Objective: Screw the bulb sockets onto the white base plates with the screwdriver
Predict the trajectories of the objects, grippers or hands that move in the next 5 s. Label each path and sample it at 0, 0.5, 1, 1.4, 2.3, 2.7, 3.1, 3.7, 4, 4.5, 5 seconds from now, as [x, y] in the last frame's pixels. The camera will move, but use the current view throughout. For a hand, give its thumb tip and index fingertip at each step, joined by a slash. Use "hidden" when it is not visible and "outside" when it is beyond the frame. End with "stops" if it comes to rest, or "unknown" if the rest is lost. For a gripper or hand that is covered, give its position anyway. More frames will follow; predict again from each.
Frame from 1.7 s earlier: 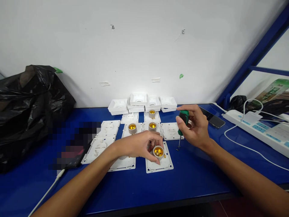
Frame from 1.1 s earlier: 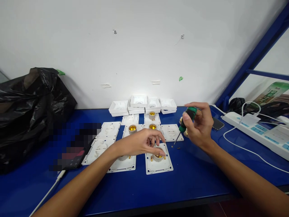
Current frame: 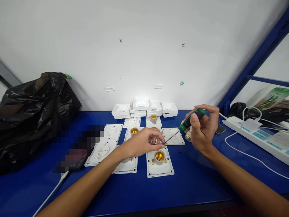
green and black screwdriver: [189, 122] [188, 122] [189, 125] [188, 126] [184, 132] [188, 126] [184, 122] [176, 133] [176, 134] [172, 136] [170, 137]
small dark screw: [164, 143] [164, 144] [163, 144] [163, 145] [161, 144] [164, 144] [163, 148] [160, 151] [160, 152] hidden hidden
left hand: [167, 148]/[165, 147] [166, 149]/[163, 147] [165, 150]/[161, 149] [165, 150]/[161, 149] [163, 149]/[158, 148] [169, 152]/[165, 143] [163, 174]/[159, 155] stops
right hand: [191, 115]/[196, 109] [187, 117]/[195, 110] [186, 121]/[195, 112] [185, 124]/[195, 115] [180, 136]/[195, 118] [184, 127]/[195, 112] [183, 117]/[188, 107] [174, 134]/[179, 119] [173, 136]/[179, 121] [169, 140]/[174, 123] [168, 143]/[171, 123]

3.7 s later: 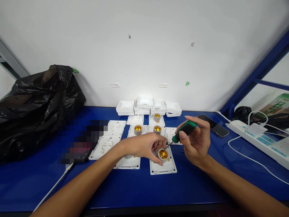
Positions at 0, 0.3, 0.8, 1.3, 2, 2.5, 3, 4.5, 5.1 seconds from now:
green and black screwdriver: [182, 132] [182, 134] [178, 135] [176, 136] [175, 132] [174, 131] [174, 131] [174, 135] [176, 137]
right hand: [179, 134]/[186, 119] [179, 135]/[186, 120] [174, 139]/[181, 122] [173, 141]/[178, 122] [172, 139]/[176, 117] [171, 139]/[176, 115] [169, 137]/[173, 116] [168, 144]/[173, 123] [169, 147]/[175, 123]

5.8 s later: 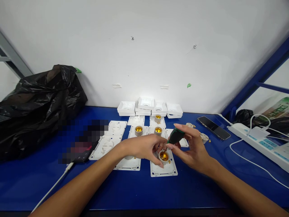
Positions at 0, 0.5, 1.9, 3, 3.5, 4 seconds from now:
right hand: [169, 148]/[175, 127] [170, 145]/[174, 121] [170, 146]/[177, 125] [173, 143]/[177, 119] [173, 143]/[175, 124] [173, 142]/[175, 120]

